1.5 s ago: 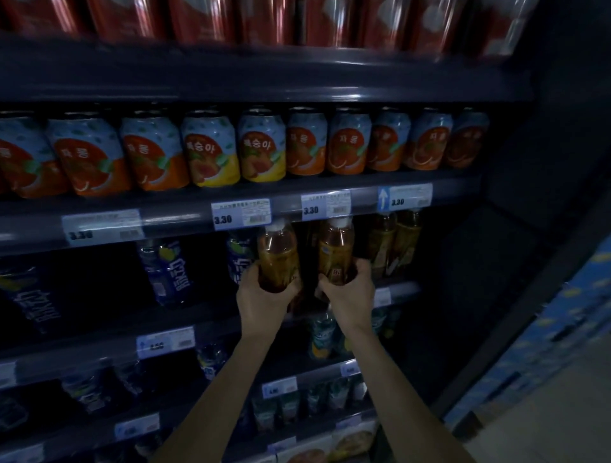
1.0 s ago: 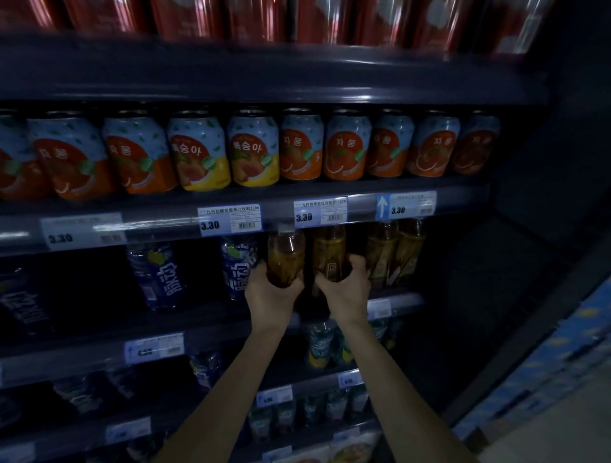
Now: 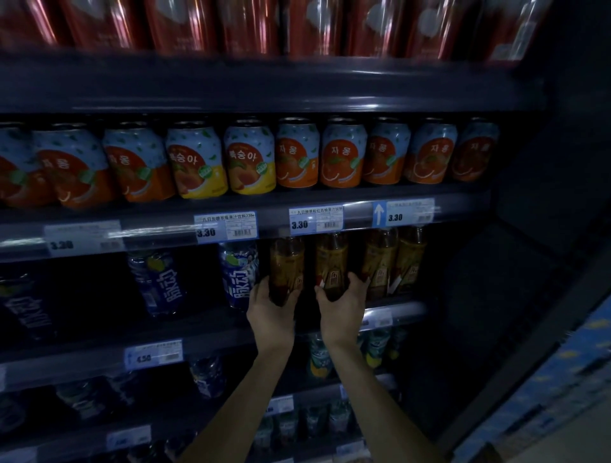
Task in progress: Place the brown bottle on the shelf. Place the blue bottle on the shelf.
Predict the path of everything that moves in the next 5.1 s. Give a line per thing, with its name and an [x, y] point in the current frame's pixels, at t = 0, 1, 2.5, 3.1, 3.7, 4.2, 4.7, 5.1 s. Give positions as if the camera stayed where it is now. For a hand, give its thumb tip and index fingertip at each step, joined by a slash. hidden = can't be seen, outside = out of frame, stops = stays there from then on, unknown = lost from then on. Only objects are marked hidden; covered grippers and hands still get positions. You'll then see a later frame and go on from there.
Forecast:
brown tea bottle: [287, 268] [298, 264] [302, 266] stops
blue bottle with yellow fruit label: [27, 304] [27, 304] [27, 304] [27, 304] [27, 304] [27, 304] [26, 300] [40, 297]
left hand: [299, 288]/[269, 276] [299, 287]/[272, 268] [301, 290]/[273, 268] [291, 294]/[273, 277] [213, 315]/[200, 295] [92, 331]/[78, 312] [29, 323]/outside [39, 313]/[9, 293]
right hand: [317, 284]/[348, 273] [322, 280]/[350, 270] [324, 283]/[350, 273] [321, 285]/[342, 278] [254, 304]/[272, 292] [156, 314]/[179, 296] [131, 299]/[158, 282] [138, 289]/[178, 267]

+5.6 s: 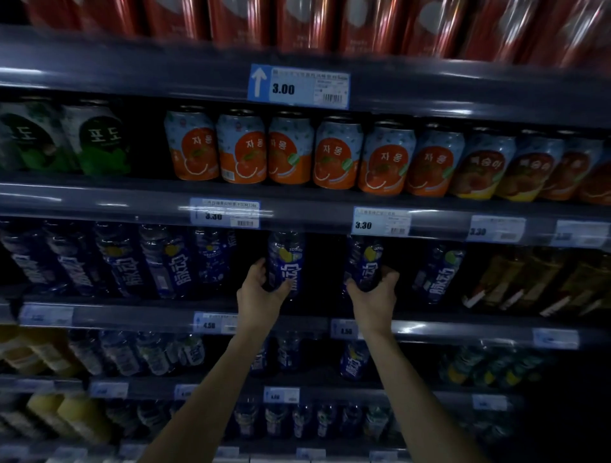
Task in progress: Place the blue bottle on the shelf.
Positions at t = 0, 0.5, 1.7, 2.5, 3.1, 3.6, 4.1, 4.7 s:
blue bottle with yellow fruit label: [285, 264] [309, 267] stops
blue bottle with lime label: [439, 273] [439, 273] [439, 273] [441, 268] [437, 267] [434, 272] [401, 314] [323, 393]
left hand: [290, 280]/[261, 258] [313, 284]/[285, 260] [319, 293]/[293, 276] [406, 335]/[388, 309] [403, 335]/[387, 314] [405, 333]/[386, 307] [356, 358]/[340, 336] [289, 398]/[280, 374]
right hand: [349, 278]/[376, 268] [347, 280]/[374, 270] [375, 292]/[391, 279] [429, 280]/[456, 269] [419, 278]/[450, 266] [417, 288]/[449, 280] [380, 335]/[416, 316] [301, 419]/[331, 393]

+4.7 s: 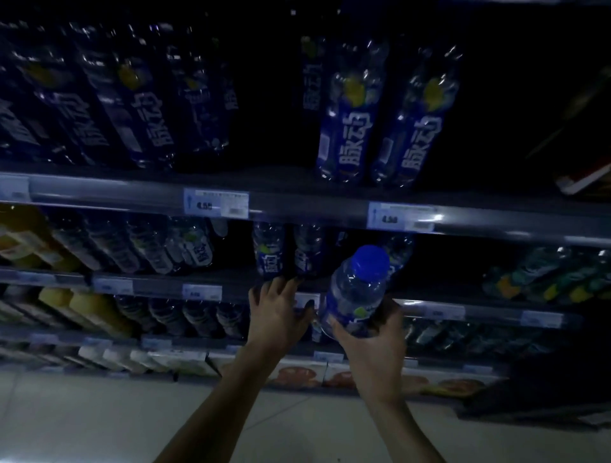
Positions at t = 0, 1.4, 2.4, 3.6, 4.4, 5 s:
blue bottle with lime label: [356, 294] [351, 249] stops
left hand: [310, 301]/[299, 275] [303, 303]/[296, 286] [279, 270]/[256, 248] [275, 271]/[257, 250] [273, 272]/[263, 255] [272, 272]/[257, 253]
right hand: [327, 321]/[367, 294] [335, 267]/[361, 255] [307, 262]/[329, 250] [291, 271]/[326, 260] [294, 271]/[320, 259] [331, 264]/[364, 256]

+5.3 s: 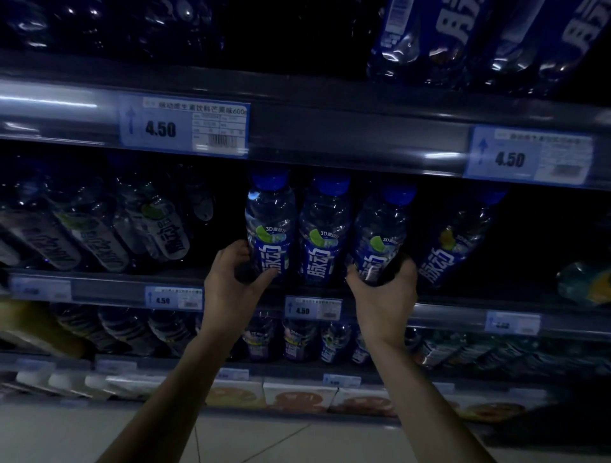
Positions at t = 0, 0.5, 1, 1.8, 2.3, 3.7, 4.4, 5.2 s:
blue bottle with yellow fruit label: [458, 239] [458, 239] [458, 239] [455, 238] [458, 238] outside outside outside
left hand: [273, 271]/[252, 243] [278, 280]/[242, 245] [399, 351]/[394, 314] [413, 326]/[397, 299] [412, 326]/[400, 305] [519, 255]/[493, 190] [588, 162]/[535, 97] [556, 148]/[514, 94]
right hand: [350, 266]/[382, 254] [358, 273]/[393, 253] [435, 276]/[478, 266] [415, 259]/[454, 246] [415, 259]/[458, 246] outside outside outside

